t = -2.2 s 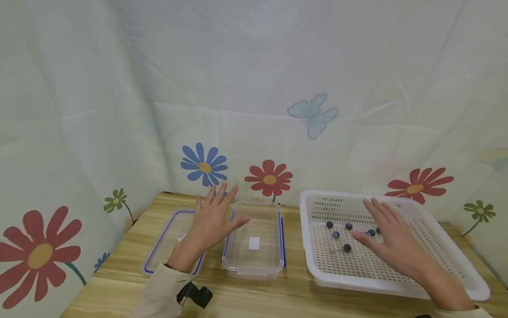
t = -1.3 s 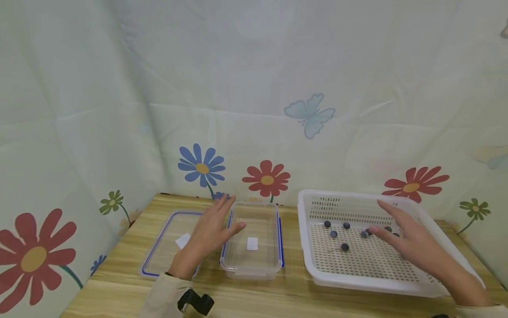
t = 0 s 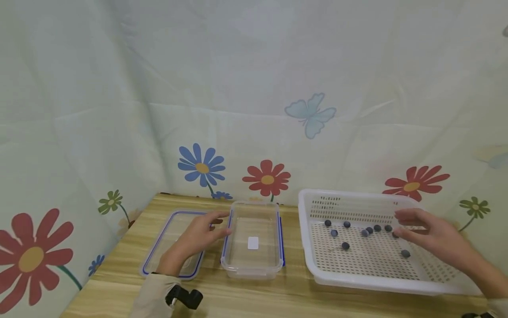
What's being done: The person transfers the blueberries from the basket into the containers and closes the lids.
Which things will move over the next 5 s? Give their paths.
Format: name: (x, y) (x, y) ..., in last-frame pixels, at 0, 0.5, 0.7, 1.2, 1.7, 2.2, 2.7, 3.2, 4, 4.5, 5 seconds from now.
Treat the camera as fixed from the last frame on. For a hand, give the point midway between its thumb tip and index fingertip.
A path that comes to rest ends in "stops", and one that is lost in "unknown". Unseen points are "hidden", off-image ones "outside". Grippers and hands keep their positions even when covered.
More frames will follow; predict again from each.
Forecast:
blueberry: (405, 254) (405, 254) (405, 254) (405, 254) (405, 254) (401, 255) (396, 252) (385, 243) (360, 231) (352, 229) (346, 229)
right hand: (385, 222) (388, 226) (389, 230) (393, 238) (393, 246) (391, 251) (386, 251) (376, 243) (350, 231) (344, 230) (337, 229)

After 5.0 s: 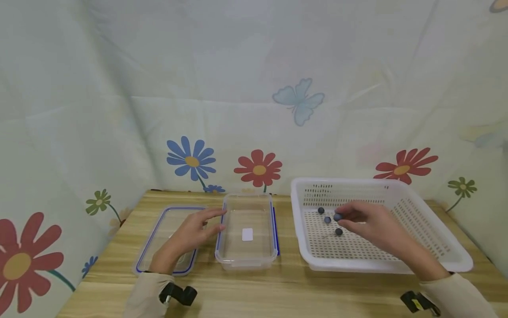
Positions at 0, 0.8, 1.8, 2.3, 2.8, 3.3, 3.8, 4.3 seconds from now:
blueberry: (337, 217) (308, 218) (287, 223) (278, 224) (274, 225) (273, 226) (272, 226) (267, 227)
right hand: (329, 217) (301, 219) (280, 223) (271, 225) (268, 226) (267, 226) (266, 227) (261, 226)

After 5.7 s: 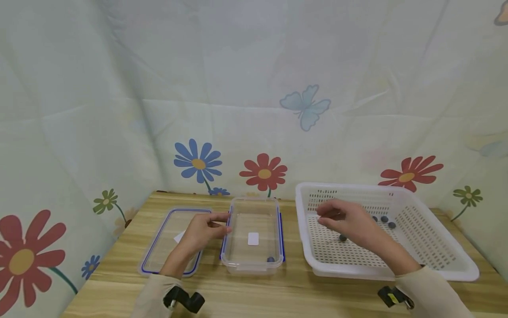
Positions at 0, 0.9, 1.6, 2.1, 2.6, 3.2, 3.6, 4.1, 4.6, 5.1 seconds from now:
blueberry: (343, 238) (343, 238) (343, 238) (343, 238) (343, 238) (343, 237) (345, 240) (347, 243) (344, 234) (337, 225)
right hand: (311, 217) (333, 220) (336, 233) (334, 238) (336, 240) (336, 238) (338, 240) (338, 241) (335, 234) (329, 225)

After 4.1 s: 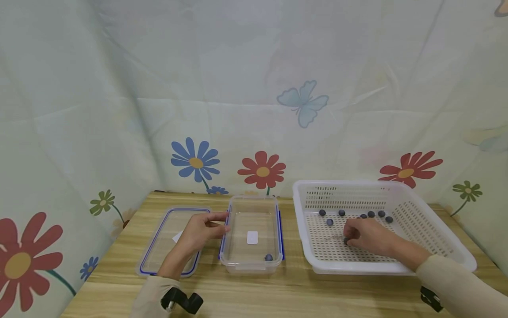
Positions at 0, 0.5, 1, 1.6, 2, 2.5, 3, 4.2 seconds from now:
blueberry: (346, 240) (343, 232) (336, 223) (319, 214) (298, 214) (275, 220) (265, 228) (244, 215)
right hand: (338, 239) (334, 232) (329, 223) (312, 215) (293, 214) (270, 220) (260, 228) (262, 228)

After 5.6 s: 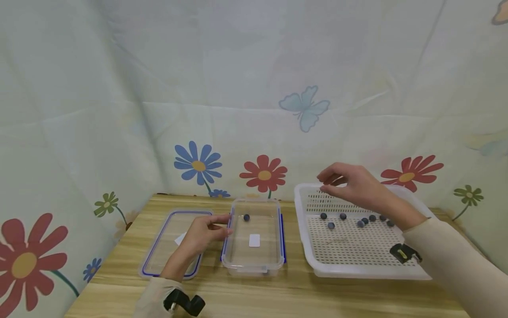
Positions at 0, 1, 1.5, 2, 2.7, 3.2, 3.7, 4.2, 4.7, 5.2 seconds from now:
blueberry: (343, 216) (343, 216) (343, 216) (343, 216) (343, 216) (342, 216) (342, 216) (342, 216) (338, 211) (327, 202)
right hand: (313, 185) (331, 192) (335, 199) (334, 206) (335, 213) (333, 217) (335, 218) (334, 217) (330, 211) (321, 202)

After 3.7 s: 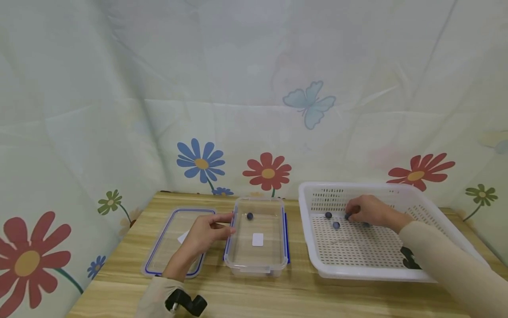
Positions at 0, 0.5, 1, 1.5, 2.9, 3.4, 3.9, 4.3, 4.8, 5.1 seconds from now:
blueberry: (348, 216) (347, 216) (343, 211) (332, 201) (307, 191) (292, 194) (281, 201) (279, 205) (273, 227) (273, 227)
right hand: (340, 217) (339, 216) (335, 211) (326, 201) (302, 191) (287, 194) (276, 201) stops

